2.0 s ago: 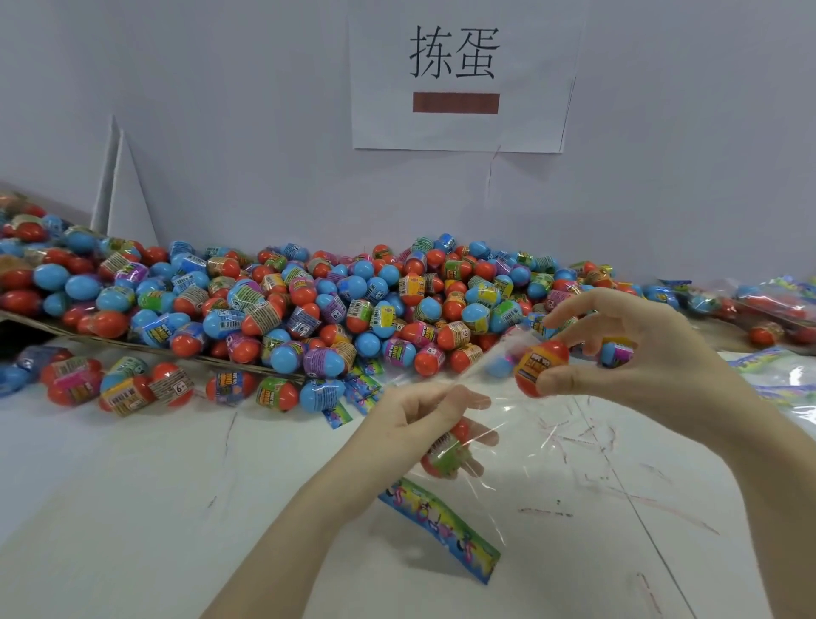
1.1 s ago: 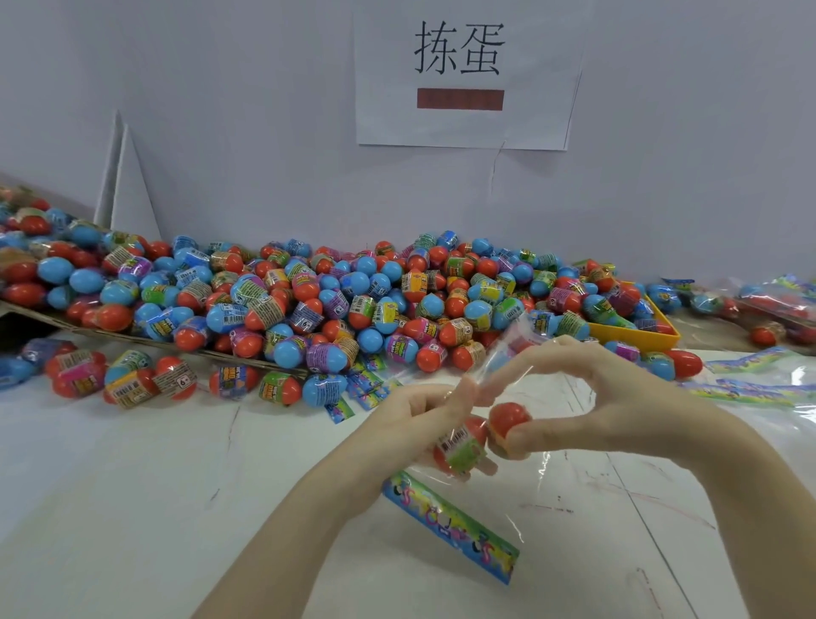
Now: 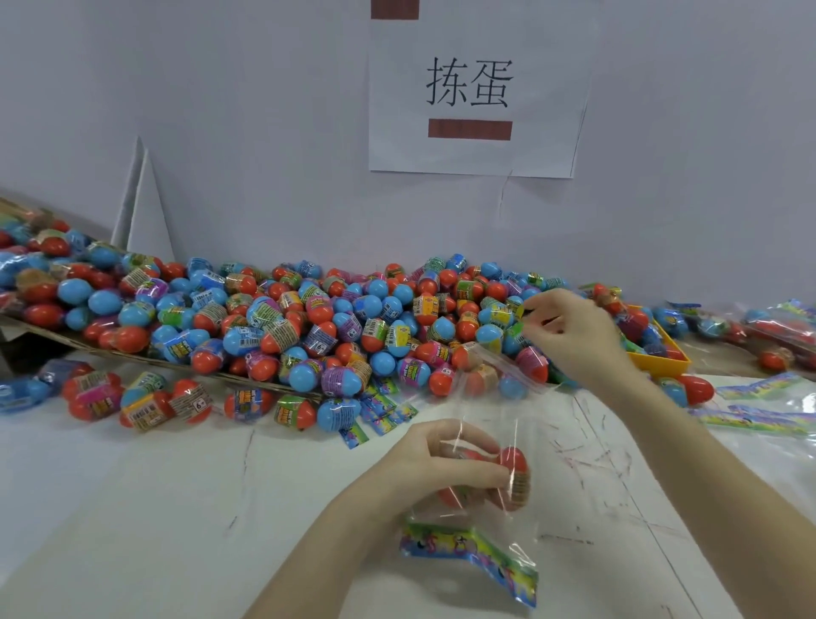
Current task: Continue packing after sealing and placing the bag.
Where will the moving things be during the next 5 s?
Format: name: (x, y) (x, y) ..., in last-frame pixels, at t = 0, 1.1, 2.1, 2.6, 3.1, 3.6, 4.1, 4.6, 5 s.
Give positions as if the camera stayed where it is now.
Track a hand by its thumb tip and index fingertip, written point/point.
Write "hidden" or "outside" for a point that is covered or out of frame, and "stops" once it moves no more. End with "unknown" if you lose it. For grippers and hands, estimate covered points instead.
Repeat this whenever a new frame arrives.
clear plastic bag with colorful header: (485, 479) (519, 484) (532, 502) (535, 502) (530, 504) (512, 488) (509, 493) (514, 501) (522, 505)
red toy egg with green label: (462, 480) (498, 515) (510, 526) (509, 532) (502, 529) (488, 521) (483, 531) (490, 533) (495, 536)
red toy egg with orange label: (510, 479) (543, 498) (558, 514) (557, 521) (549, 518) (535, 513) (533, 526) (538, 528) (544, 530)
blue toy egg with yellow-green label: hidden (539, 350) (536, 366) (527, 419) (492, 462) (484, 457) (483, 464) (489, 464) (493, 468)
blue toy egg with purple label: (513, 383) (513, 383) (513, 383) (513, 383) (513, 383) (513, 383) (534, 372) (542, 385) (542, 414)
left hand: (517, 487)/(509, 457) (544, 500)/(536, 449) (564, 535)/(556, 463) (572, 485)/(557, 451) (550, 464)/(547, 449) (541, 469)/(529, 442) (538, 503)/(530, 447) (546, 498)/(532, 446) (547, 503)/(543, 453)
right hand: (523, 315)/(518, 297) (554, 346)/(537, 290) (503, 396)/(519, 356) (523, 429)/(495, 385) (524, 462)/(506, 455) (537, 323)/(536, 320) (509, 384)/(525, 345) (496, 401)/(506, 344) (506, 430)/(506, 359)

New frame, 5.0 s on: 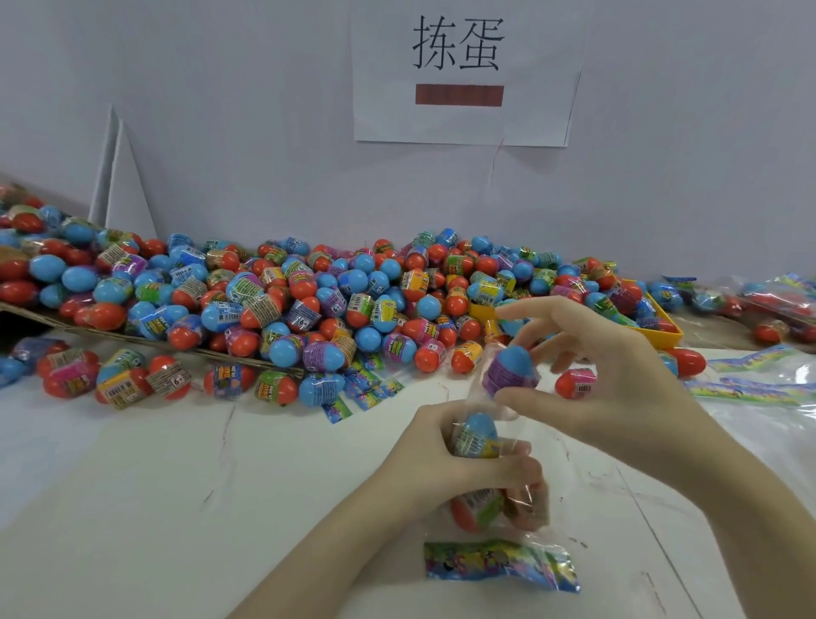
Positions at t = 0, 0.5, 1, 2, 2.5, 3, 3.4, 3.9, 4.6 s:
clear plastic bag with colorful header: (502, 475) (491, 480) (482, 478) (479, 496) (477, 507) (480, 509) (479, 507) (483, 476) (472, 470)
red toy egg with green label: (476, 507) (465, 502) (459, 494) (458, 517) (454, 532) (455, 535) (456, 535) (460, 504) (448, 501)
red toy egg with orange label: (525, 500) (515, 511) (508, 511) (510, 524) (506, 532) (509, 535) (508, 534) (509, 499) (496, 493)
blue toy egg with yellow-green label: (476, 439) (470, 436) (464, 430) (464, 468) (459, 479) (462, 484) (461, 483) (454, 456) (442, 454)
blue toy egg with purple label: (510, 373) (514, 424) (512, 447) (510, 456) (497, 466) (504, 466) (501, 465) (505, 437) (491, 431)
thin adhesive backing strip: hidden hidden hidden hidden hidden hidden (473, 381) (569, 348) hidden
left hand: (529, 473)/(526, 423) (544, 459)/(539, 434) (524, 441)/(526, 425) (468, 376)/(492, 376) (464, 379)/(465, 416) (468, 379)/(479, 404) (465, 382)/(488, 408) (415, 362)/(459, 373) (409, 359)/(449, 369)
right hand: (486, 400)/(486, 326) (508, 413)/(478, 394) (510, 406)/(482, 381) (469, 362)/(466, 352) (465, 373)/(476, 389) (481, 358)/(484, 377) (479, 361)/(480, 375) (607, 322)/(604, 330) (637, 345)/(645, 367)

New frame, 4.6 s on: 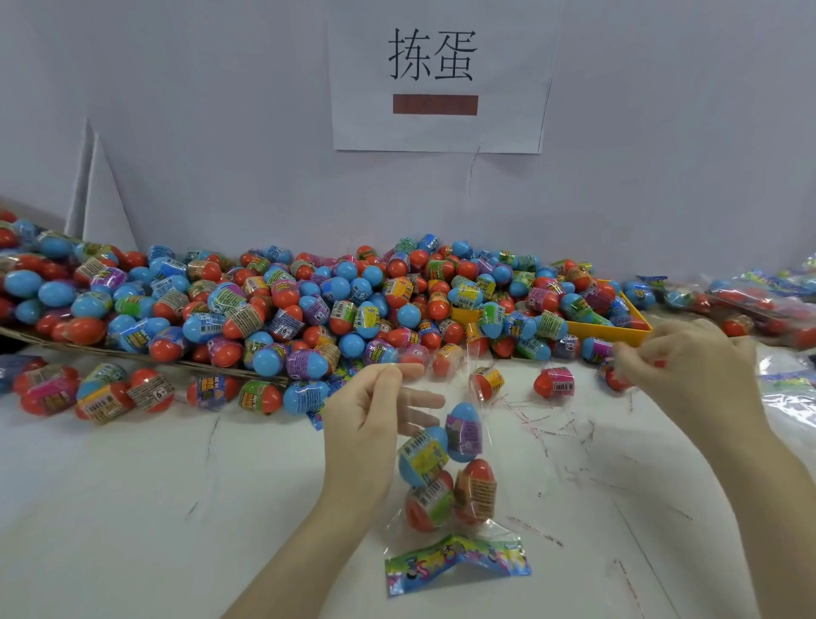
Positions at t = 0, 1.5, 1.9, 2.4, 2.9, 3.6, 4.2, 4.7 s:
clear plastic bag with colorful header: (453, 470) (453, 446) (447, 434) (450, 433) (446, 435) (442, 428) (440, 430) (441, 444)
red toy egg with green label: (430, 502) (435, 475) (427, 462) (432, 459) (427, 461) (423, 455) (422, 456) (421, 470)
red toy egg with orange label: (476, 491) (478, 475) (470, 461) (474, 458) (469, 461) (465, 454) (464, 454) (466, 469)
blue toy egg with yellow-green label: (423, 456) (431, 431) (421, 420) (431, 414) (421, 419) (417, 412) (416, 414) (413, 426)
blue toy egg with purple label: (464, 431) (475, 420) (464, 407) (473, 407) (462, 408) (460, 402) (458, 405) (456, 419)
left hand: (390, 365)/(428, 373) (435, 396)/(443, 399) (423, 385)/(431, 386) (406, 378)/(415, 383) (410, 382)/(415, 383) (404, 375)/(408, 380) (401, 375)/(406, 382) (394, 404)/(404, 386)
right hand: (609, 343)/(617, 364) (475, 385)/(452, 371) (472, 375)/(464, 382) (466, 382)/(453, 388) (469, 373)/(458, 379) (467, 371)/(466, 370) (468, 383)/(453, 386) (483, 403)/(466, 386)

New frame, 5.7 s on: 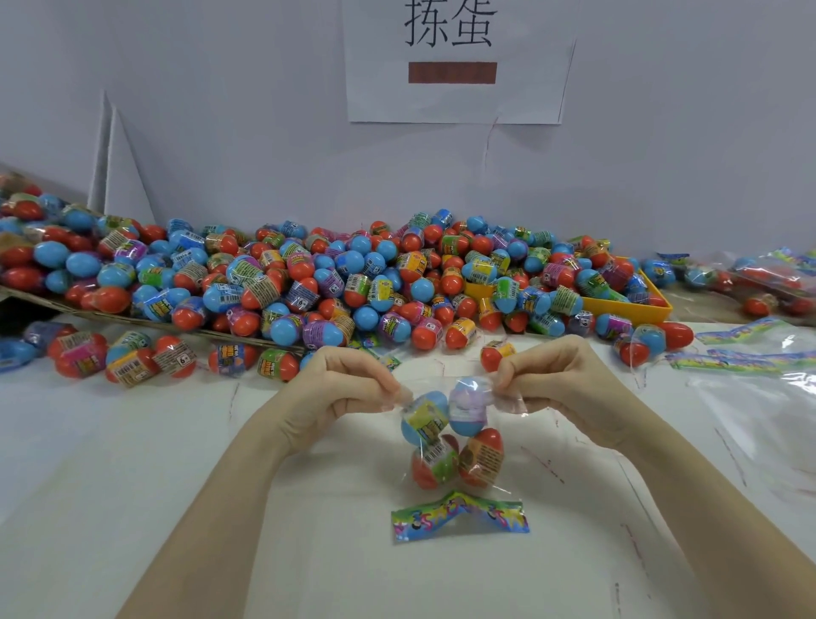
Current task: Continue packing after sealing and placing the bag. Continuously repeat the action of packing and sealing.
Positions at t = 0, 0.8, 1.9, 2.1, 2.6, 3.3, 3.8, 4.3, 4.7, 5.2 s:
clear plastic bag with colorful header: (459, 453) (458, 453) (455, 424) (517, 453) hidden hidden hidden hidden hidden hidden
red toy egg with green label: (435, 461) (437, 456) (433, 434) (500, 471) hidden hidden hidden hidden hidden hidden
red toy egg with orange label: (481, 457) (483, 454) (478, 439) (548, 455) hidden hidden hidden hidden hidden hidden
blue toy egg with yellow-green label: (425, 417) (430, 411) (435, 382) (477, 419) hidden hidden hidden hidden hidden hidden
blue toy egg with purple label: (468, 406) (470, 402) (480, 380) (516, 394) hidden hidden hidden hidden hidden hidden
clear plastic bag with colorful header: hidden hidden hidden (766, 407) (766, 407) (766, 407) (772, 407) (776, 402) (777, 401) (576, 312)
left hand: (387, 399)/(402, 396) (423, 411)/(422, 385) (441, 397)/(440, 396) (418, 348)/(426, 358) (382, 316)/(400, 337) (383, 319)/(403, 340) (386, 320)/(405, 341) (386, 318)/(405, 338) (386, 319)/(405, 337) (439, 327)/(465, 339)
right hand: (496, 387)/(493, 392) (455, 402)/(464, 361) (449, 417)/(439, 384) (505, 446)/(487, 417) (672, 387)/(706, 377) (695, 398)/(728, 395) (696, 394)/(719, 396) (750, 365)/(747, 370) (724, 384)/(731, 389) (539, 327)/(532, 320)

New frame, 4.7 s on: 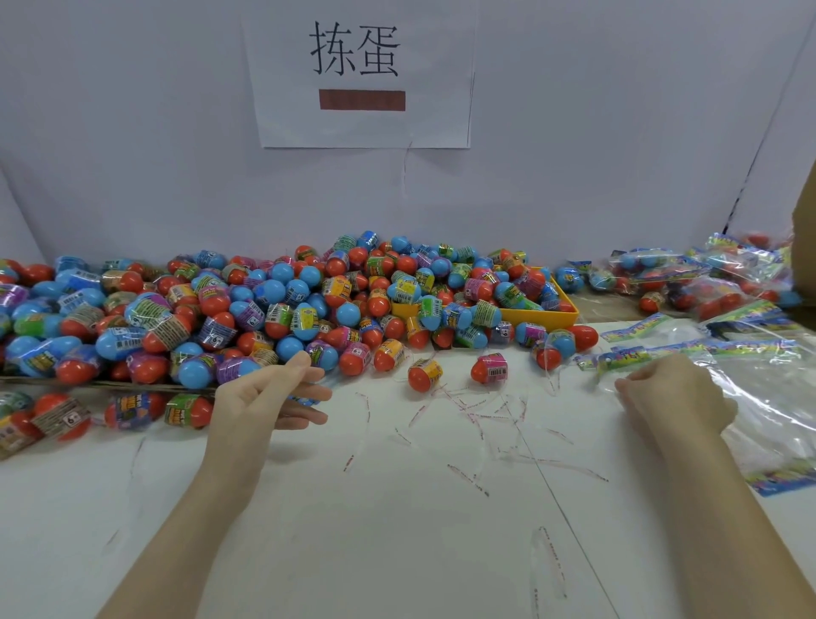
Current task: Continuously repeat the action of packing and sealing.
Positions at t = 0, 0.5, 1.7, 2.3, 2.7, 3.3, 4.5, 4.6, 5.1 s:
clear plastic bag with colorful header: (666, 389) (482, 330) (379, 344) (306, 335) (357, 334) (389, 459) (337, 392) (350, 365) (395, 410)
left hand: (300, 354)/(324, 369) (347, 360)/(383, 365) (329, 347)/(352, 341) (248, 330)/(273, 319) (286, 336)/(311, 330) (412, 398)/(430, 379) (386, 376)/(352, 398) (345, 369)/(337, 400) (380, 369)/(347, 332)
right hand: (624, 378)/(631, 381) (454, 346)/(447, 340) (360, 393)/(358, 388) (407, 354)/(458, 388) (458, 290)/(427, 303) (431, 391)/(406, 384) (367, 343)/(429, 248) (343, 368)/(409, 274) (396, 344)/(386, 353)

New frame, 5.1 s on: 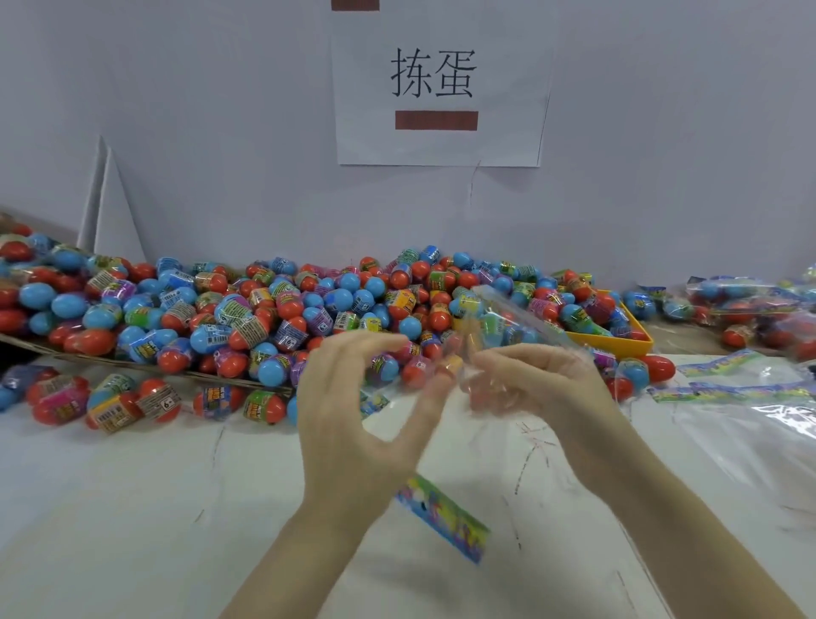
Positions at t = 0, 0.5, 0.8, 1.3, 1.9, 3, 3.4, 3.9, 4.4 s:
clear plastic bag with colorful header: (472, 428) (465, 477) (448, 447) (462, 465) (486, 486) (466, 490) (460, 491) (470, 484) (465, 469)
red toy egg with yellow-orange label: (484, 393) (484, 393) (461, 393) (480, 332) (456, 392) (453, 449) (443, 447) (437, 498) (435, 484)
red toy egg with dark label: hidden hidden hidden hidden hidden (496, 356) (496, 356) (496, 356) (487, 342)
left hand: (460, 385)/(425, 346) (445, 433)/(450, 435) (425, 415)/(418, 412) (442, 418)/(433, 406) (476, 429)/(480, 412) (467, 409)/(477, 395) (481, 434)/(484, 407) (471, 431)/(460, 409) (470, 428)/(450, 397)
right hand: (471, 361)/(458, 369) (500, 340)/(497, 331) (438, 386)/(424, 346) (488, 326)/(488, 293) (443, 390)/(446, 358) (438, 486)/(419, 413) (443, 478)/(448, 426) (470, 336)/(474, 321) (474, 349)/(464, 321)

